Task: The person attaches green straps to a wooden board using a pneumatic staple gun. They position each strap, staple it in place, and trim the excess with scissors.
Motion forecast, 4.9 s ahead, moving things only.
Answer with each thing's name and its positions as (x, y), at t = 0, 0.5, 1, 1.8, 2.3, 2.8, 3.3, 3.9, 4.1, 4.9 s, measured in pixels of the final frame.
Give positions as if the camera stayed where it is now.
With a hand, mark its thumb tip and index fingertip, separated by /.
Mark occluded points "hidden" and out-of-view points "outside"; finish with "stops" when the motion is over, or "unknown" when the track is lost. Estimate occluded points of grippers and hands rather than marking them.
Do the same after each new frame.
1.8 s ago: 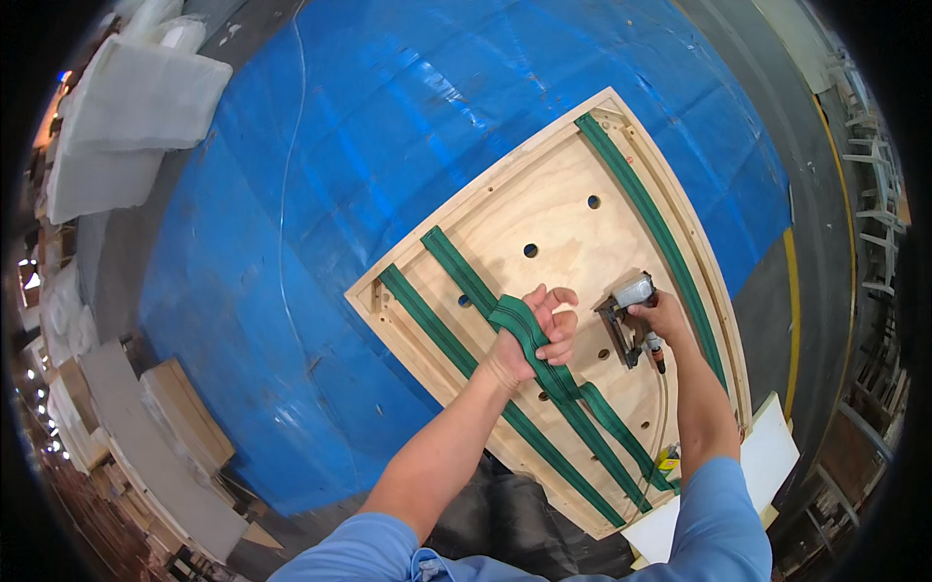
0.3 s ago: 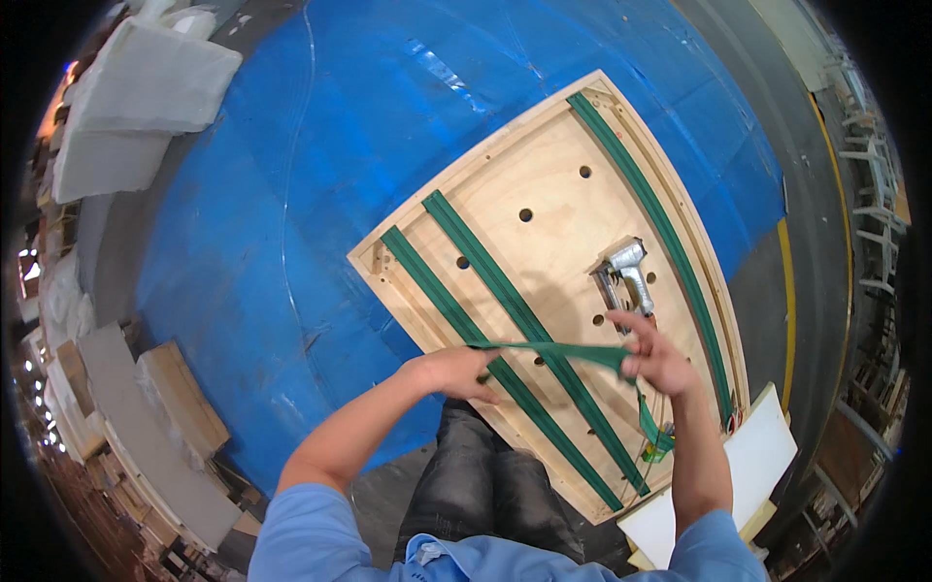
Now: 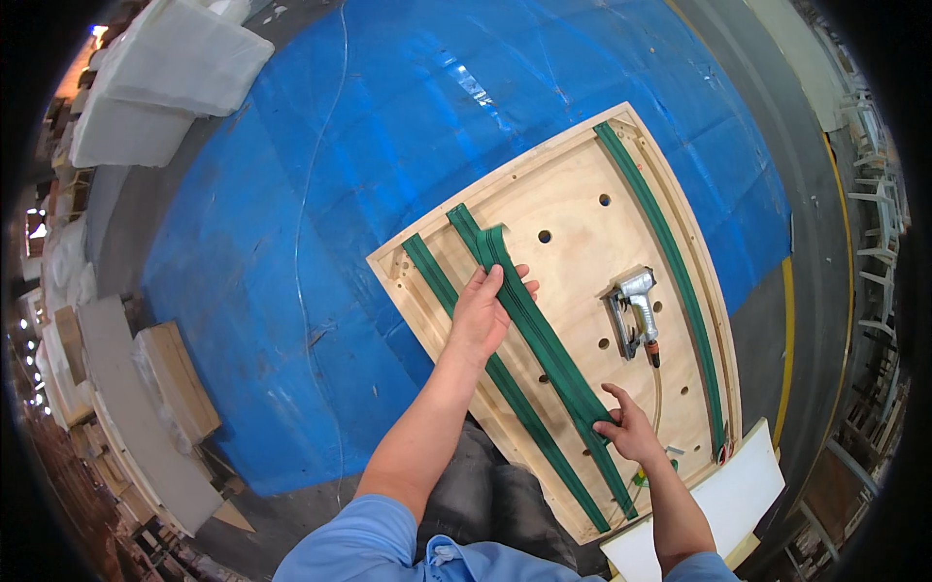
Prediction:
green webbing strap: (555, 358) (572, 349) (557, 331) (548, 320) stops
left hand: (495, 266)/(506, 258) (553, 286)/(562, 290) (508, 239)/(512, 244) (497, 214)/(492, 208) (511, 225)/(501, 199) (515, 224)/(503, 199) (513, 234)/(506, 205) (505, 231)/(501, 200) (502, 232)/(502, 199) (496, 236)/(497, 196)
right hand: (597, 429)/(606, 383) (547, 242)/(541, 251) (531, 240)/(527, 233) (512, 197)/(514, 196) (506, 185)/(509, 184) (509, 183)/(513, 182) (511, 183)/(517, 181) (509, 182)/(516, 180) stops

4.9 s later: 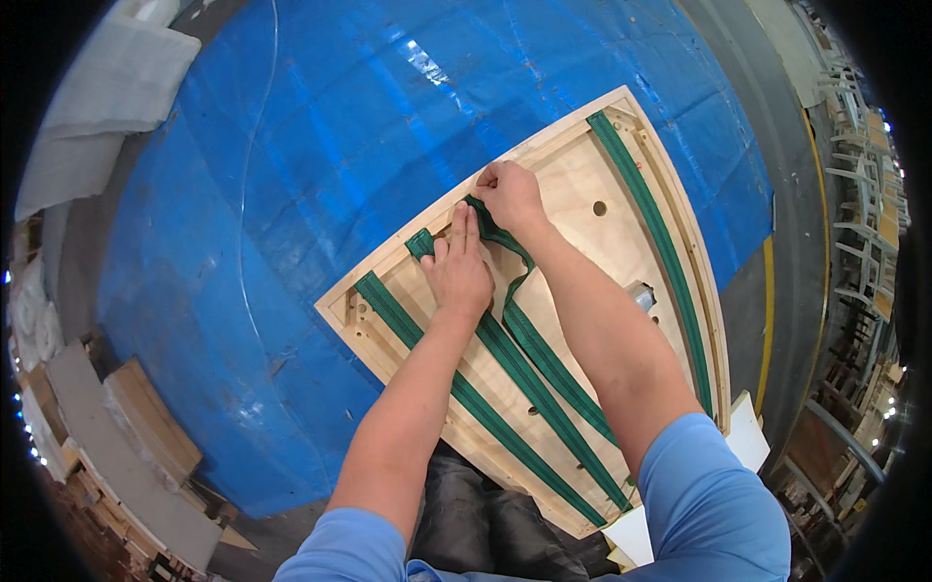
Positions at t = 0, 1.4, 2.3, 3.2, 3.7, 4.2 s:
pneumatic staple gun: (642, 298) (623, 256) (523, 207) (515, 212) (516, 217) (516, 220)
left hand: (468, 258)/(466, 209) (473, 255)/(473, 206) (476, 256)/(471, 208) (473, 217)/(479, 222) (484, 220)/(487, 223) (487, 219)/(489, 221)
right hand: (475, 188)/(481, 184) (609, 270)/(607, 242) (498, 222)/(499, 203) (485, 225)/(492, 213) (490, 232)/(494, 214) (487, 231)/(489, 206)

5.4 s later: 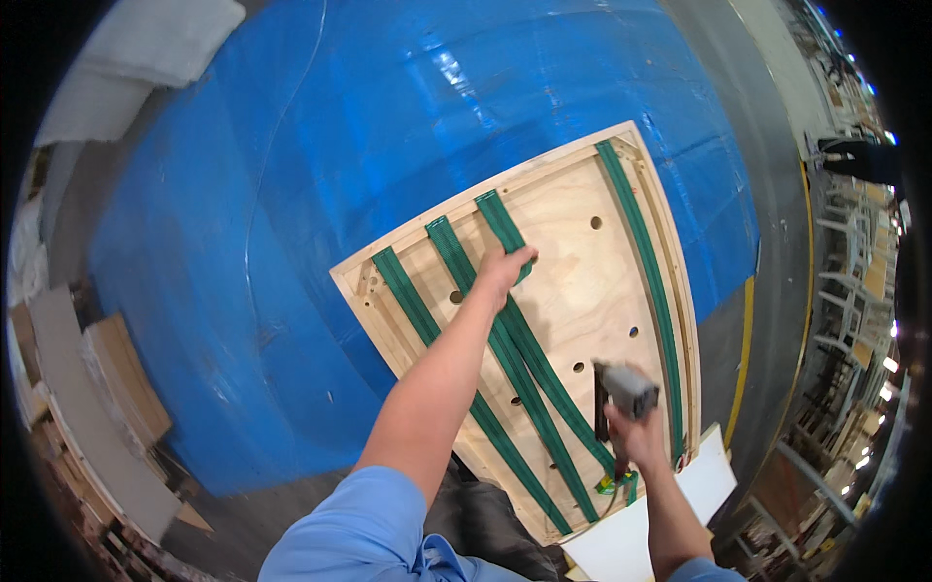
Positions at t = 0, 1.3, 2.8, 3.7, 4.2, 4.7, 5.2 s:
pneumatic staple gun: (623, 399) outside (650, 481) (626, 447) stops
green webbing strap: (539, 364) (582, 536) (577, 468) (567, 501) (582, 492) stops
green and yellow staple box: (607, 483) (607, 483) (607, 483) (607, 483) (612, 474) (707, 497) (657, 433)
left hand: (533, 246)/(533, 254) (595, 545)/(596, 543) (573, 517)/(566, 518) (572, 513)/(569, 516) (579, 505)/(574, 508) (576, 510)/(569, 512) (575, 513)/(569, 516)
right hand: (605, 413)/(621, 374) outside (638, 483)/(642, 473) (644, 462)/(645, 455) (626, 455)/(608, 456) (715, 471)/(717, 465) (650, 431)/(659, 417)

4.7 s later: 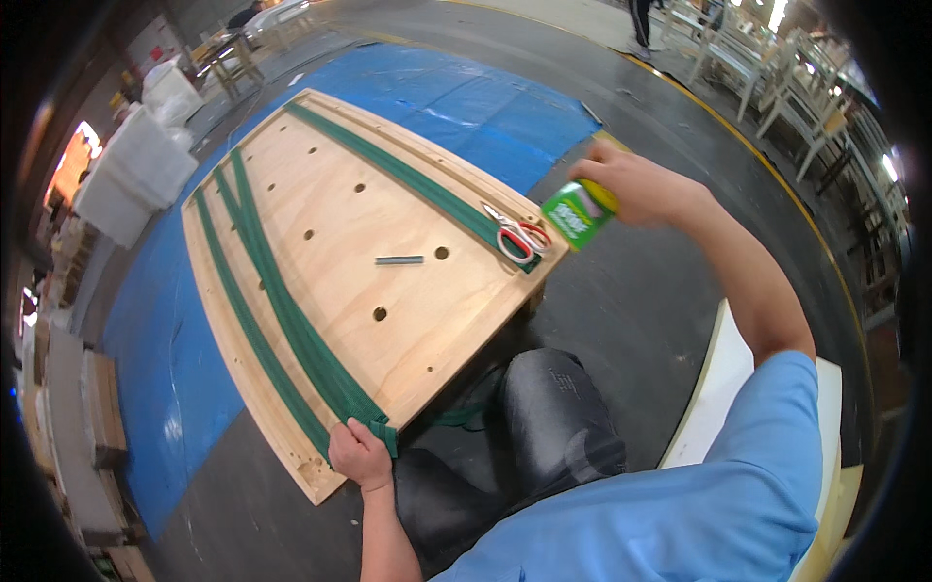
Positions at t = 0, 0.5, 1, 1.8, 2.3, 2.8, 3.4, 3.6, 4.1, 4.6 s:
green webbing strap: (278, 294) (283, 313) (330, 288) (323, 300) (339, 306) (336, 299) (333, 293) (331, 292) (327, 290) (317, 283)
green and yellow staple box: (581, 208) (583, 338) (575, 345) stops
left hand: (352, 419)/(356, 436) (346, 421)/(352, 443) (481, 449)/(491, 462) (509, 471)/(505, 464) (427, 390)/(449, 388) (448, 396)/(462, 398) (456, 403)/(465, 399) (454, 405)/(462, 400) (450, 405)/(457, 401) (432, 402)/(421, 379)
right hand: (614, 212)/(571, 181) (590, 357)/(591, 328) (594, 306)/(598, 289) (368, 321)/(371, 336) (452, 404)/(456, 419) (461, 413)/(466, 410) (418, 387)/(422, 412) (420, 391)/(430, 417) (426, 389)/(433, 417) (434, 387)/(447, 412)

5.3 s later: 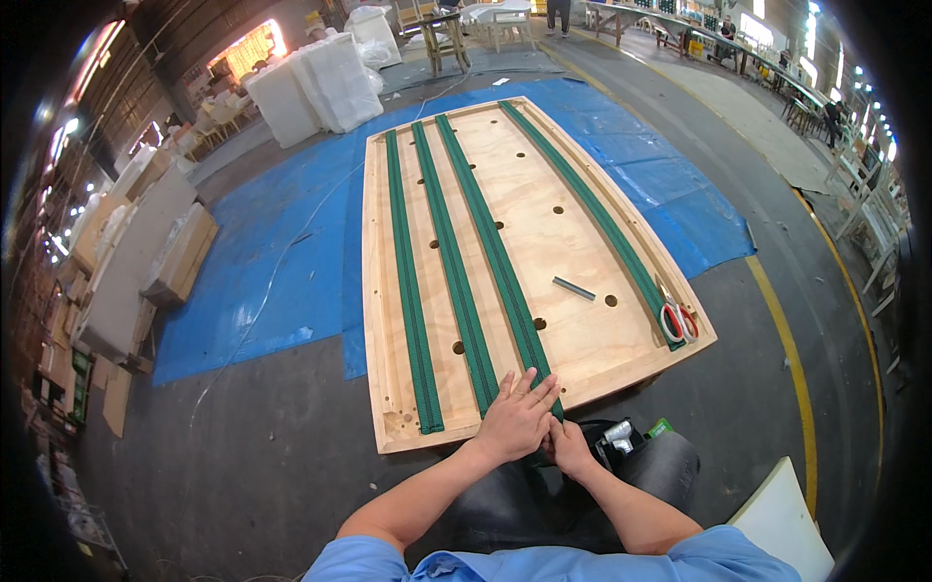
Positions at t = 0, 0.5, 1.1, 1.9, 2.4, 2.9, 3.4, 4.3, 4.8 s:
green webbing strap: (499, 265) (500, 271) (504, 270) (515, 300) (520, 310) (521, 317) (521, 316) (514, 309) (520, 315)
left hand: (547, 416)/(556, 385) (542, 435)/(557, 399) (547, 429)/(560, 399) (528, 415)/(555, 387) (534, 413)/(557, 388) (528, 416)/(559, 401) (529, 416)/(563, 407) (542, 441)/(544, 431) (550, 404)/(569, 408)
right hand: (548, 415)/(544, 438) (548, 423)/(542, 442) (544, 422)/(539, 437) (543, 423)/(540, 445) (557, 443)/(552, 467) (558, 457)/(555, 480) (564, 463)/(558, 484) (555, 459)/(553, 471) (559, 463)/(557, 476)

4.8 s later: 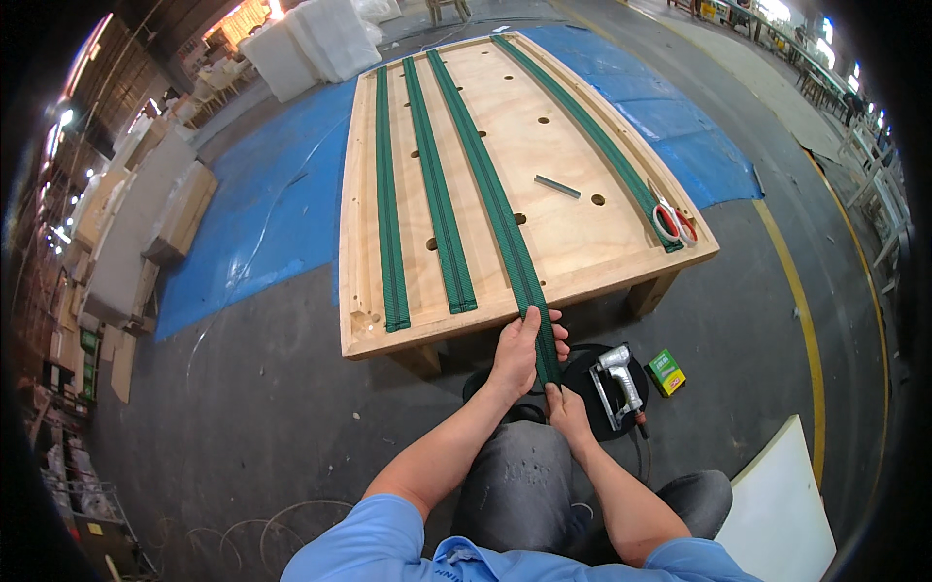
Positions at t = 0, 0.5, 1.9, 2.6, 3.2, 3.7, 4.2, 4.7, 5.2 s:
pneumatic staple gun: (616, 383) (616, 383) (623, 385) (666, 363) (574, 299) (561, 294) (552, 297) (542, 302) (575, 305)
green webbing strap: (498, 211) (494, 202) (496, 190) (486, 192) (509, 202) (518, 207) (512, 205) (521, 210) (510, 201)
left hand: (531, 305)/(554, 314) (536, 308)/(557, 322) (544, 319)/(546, 345) (545, 324)/(543, 344) (563, 336)/(562, 316) (567, 336)/(566, 315) (564, 331)/(562, 311) (564, 341)/(565, 316) (562, 330)/(564, 314)
right hand: (547, 383)/(545, 400) (546, 383)/(548, 399) (617, 394)/(632, 383) (656, 370)/(668, 344) (556, 317)/(576, 289) (545, 312)/(564, 308) (537, 316)/(552, 307) (528, 320)/(542, 314) (561, 312)/(587, 285)

